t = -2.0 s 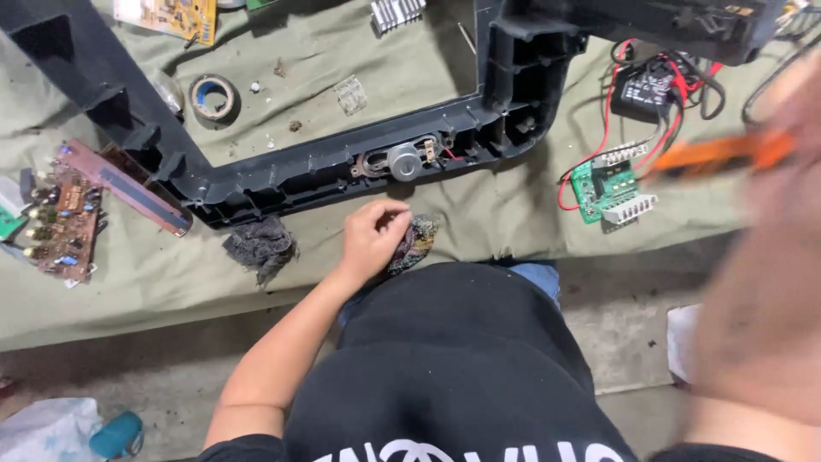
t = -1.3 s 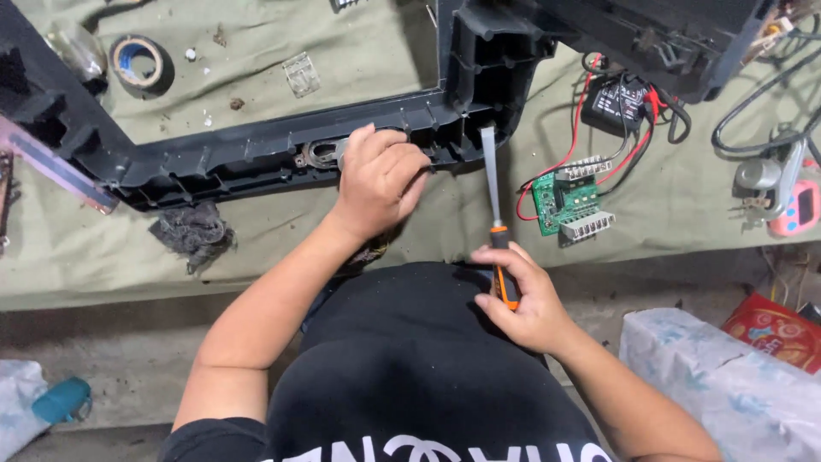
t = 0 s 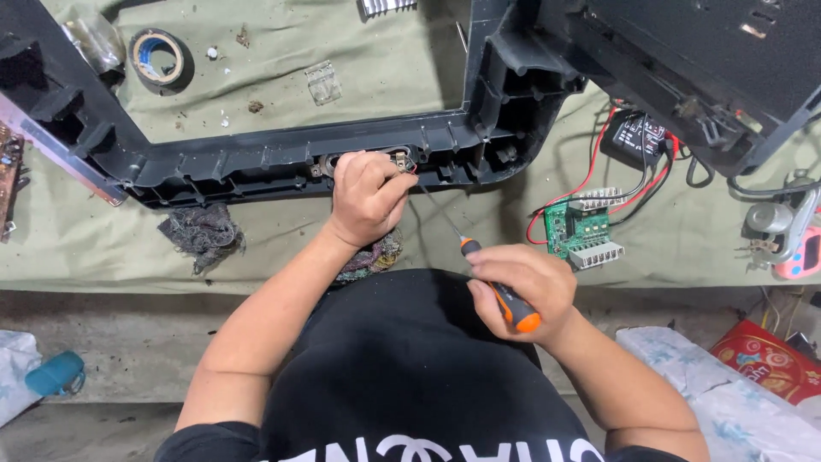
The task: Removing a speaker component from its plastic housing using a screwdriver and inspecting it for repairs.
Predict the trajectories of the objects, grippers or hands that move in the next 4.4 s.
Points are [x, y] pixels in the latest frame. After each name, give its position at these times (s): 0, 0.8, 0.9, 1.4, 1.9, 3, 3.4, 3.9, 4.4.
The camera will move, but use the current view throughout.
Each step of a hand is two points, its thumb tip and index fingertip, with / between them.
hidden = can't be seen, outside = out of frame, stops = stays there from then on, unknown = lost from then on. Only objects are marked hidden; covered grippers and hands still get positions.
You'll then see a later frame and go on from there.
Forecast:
orange and black screwdriver: [473, 252] [463, 235] [467, 234] [484, 238] [483, 232] [479, 235] [474, 233] [465, 225] [453, 235]
left hand: [409, 182]/[410, 181] [408, 181]/[411, 180] [408, 182]/[411, 181] [408, 181]/[411, 180] [408, 180]/[411, 182] [409, 181]/[412, 181] [408, 180]/[413, 182] [410, 180]/[411, 181] [440, 205]/[449, 189]
right hand: [473, 283]/[470, 276] [459, 267]/[458, 262] [464, 266]/[464, 261] [486, 268]/[499, 256] [484, 260]/[499, 250] [474, 263]/[484, 264] [471, 262]/[480, 265] [461, 252]/[460, 253] [420, 275]/[435, 240]

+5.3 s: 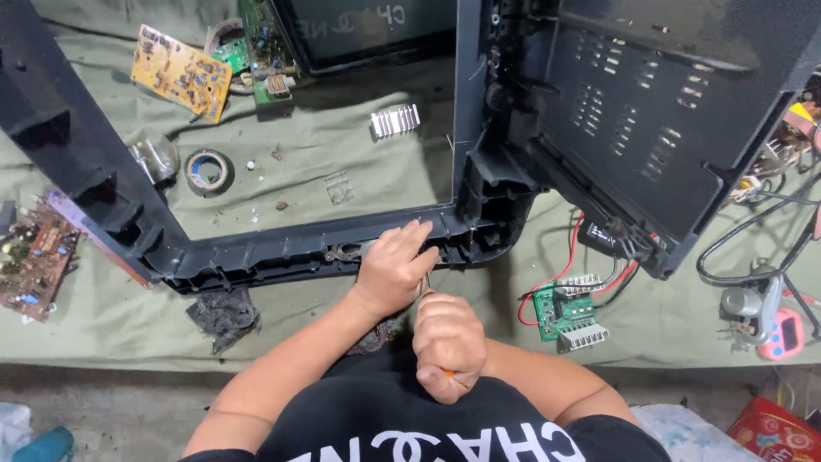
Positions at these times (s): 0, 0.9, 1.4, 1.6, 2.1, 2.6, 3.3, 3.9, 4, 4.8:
orange and black screwdriver: [435, 314] [443, 325] [448, 328] [446, 327] [444, 326] [443, 325] [441, 325] [448, 314] [444, 314] [446, 308]
left hand: [424, 250]/[431, 253] [422, 269]/[409, 227] [420, 261]/[410, 230] [421, 260]/[410, 230] [420, 259]/[410, 230] [419, 258]/[410, 231] [418, 262]/[411, 230] [434, 290]/[438, 280] [434, 287]/[435, 278] [410, 272]/[420, 210]
right hand: [422, 371]/[428, 365] [429, 391]/[431, 376] [436, 395]/[440, 384] [434, 392]/[438, 381] [430, 390]/[434, 377] [427, 389]/[434, 377] [423, 393]/[430, 383] [447, 381]/[436, 364] [442, 386]/[431, 375] [435, 376]/[444, 372]

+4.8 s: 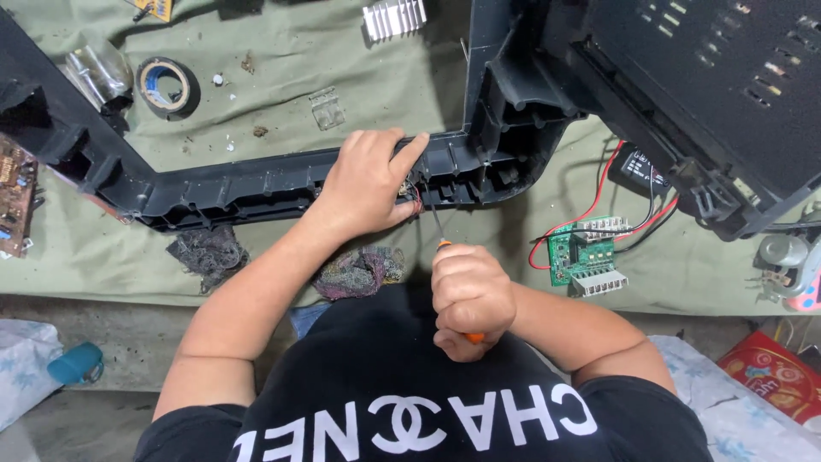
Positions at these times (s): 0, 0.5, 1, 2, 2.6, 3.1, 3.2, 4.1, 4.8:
orange and black screwdriver: [449, 258] [444, 253] [443, 251] [444, 264] [428, 274] [434, 270] [434, 272] [432, 277] [445, 263]
left hand: [412, 207]/[423, 135] [412, 207]/[423, 137] [413, 206]/[425, 136] [439, 244]/[441, 220] [410, 208]/[405, 143] [409, 209]/[410, 150] [426, 233]/[426, 181] [415, 204]/[413, 159] [421, 198]/[411, 161]
right hand: [433, 337]/[443, 328] [423, 335]/[444, 326] [424, 336]/[456, 324] [424, 345]/[407, 311] [440, 360]/[423, 339] [412, 364]/[447, 343] [413, 367]/[448, 344] [435, 368]/[417, 349] [466, 355]/[441, 334]

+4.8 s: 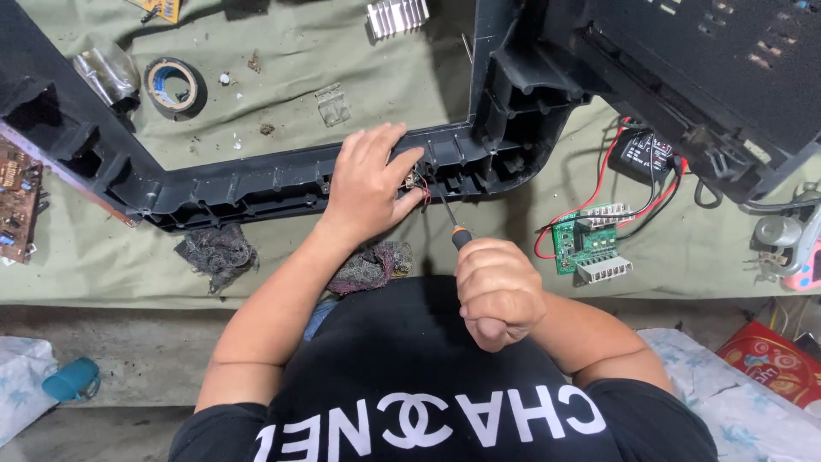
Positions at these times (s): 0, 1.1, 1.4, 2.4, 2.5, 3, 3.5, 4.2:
orange and black screwdriver: [463, 243] [479, 237] [476, 237] [471, 245] [470, 246] [468, 247] stops
right hand: [490, 330]/[460, 315] [548, 311]/[497, 290] [544, 311]/[493, 289] [503, 325]/[473, 306] [503, 325]/[472, 306] [494, 324]/[469, 307] [491, 325]/[465, 309] [468, 327]/[458, 315]

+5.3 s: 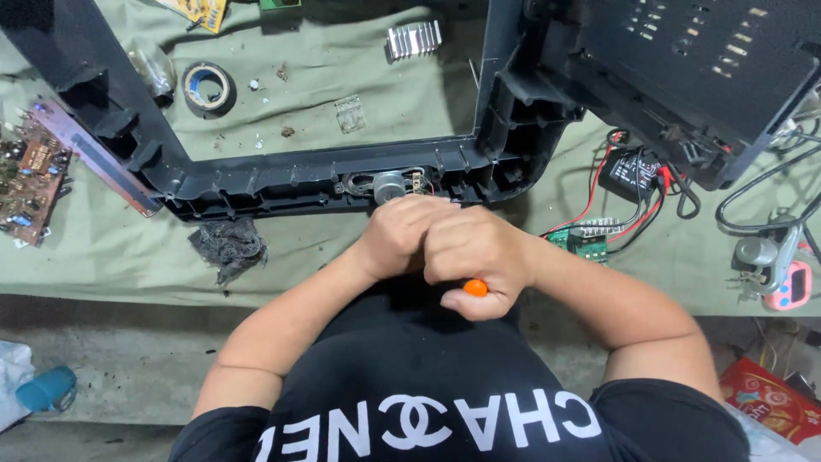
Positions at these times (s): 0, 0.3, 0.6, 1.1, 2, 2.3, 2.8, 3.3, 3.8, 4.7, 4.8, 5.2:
left hand: [435, 220]/[457, 210] [450, 229]/[464, 217] [455, 232]/[467, 212] [456, 238]/[470, 220] [461, 238]/[469, 217] [447, 255]/[464, 221] [452, 247]/[465, 224] [443, 245]/[463, 225] [449, 250]/[471, 230] [450, 243]/[463, 224] [457, 244]/[463, 226] [449, 247]/[466, 230]
right hand: [442, 302]/[436, 291] [461, 297]/[443, 291] [445, 296]/[449, 300] [456, 293]/[442, 286] [443, 283]/[433, 283] [417, 310]/[424, 306] [442, 300]/[430, 297] [431, 307]/[426, 299] [418, 324]/[431, 319] [445, 309]/[433, 290] [460, 315]/[438, 295] [436, 312]/[429, 304]

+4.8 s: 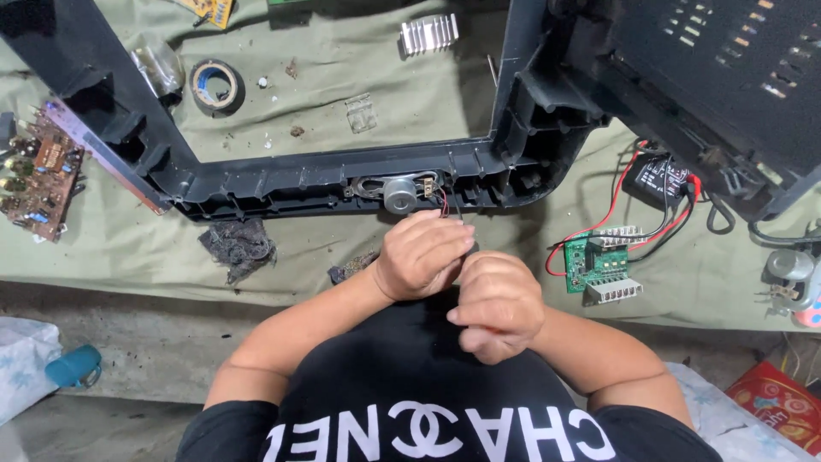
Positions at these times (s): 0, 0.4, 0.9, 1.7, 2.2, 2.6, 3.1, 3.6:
orange and black screwdriver: [467, 258] [468, 263] [464, 263] [462, 271] [464, 273] [464, 276] [470, 273] [470, 271]
left hand: [467, 259]/[474, 241] [459, 264]/[478, 245] [460, 270]/[477, 249] [457, 268]/[472, 254] [458, 276]/[476, 253] [472, 297]/[486, 260] [475, 279]/[490, 258] [476, 280]/[491, 259]
right hand: [467, 344]/[446, 318] [442, 338]/[435, 326] [445, 356]/[435, 322] [444, 362]/[445, 327] [445, 353]/[468, 312] [447, 336]/[463, 321] [462, 326]/[478, 310] [459, 320]/[471, 310]

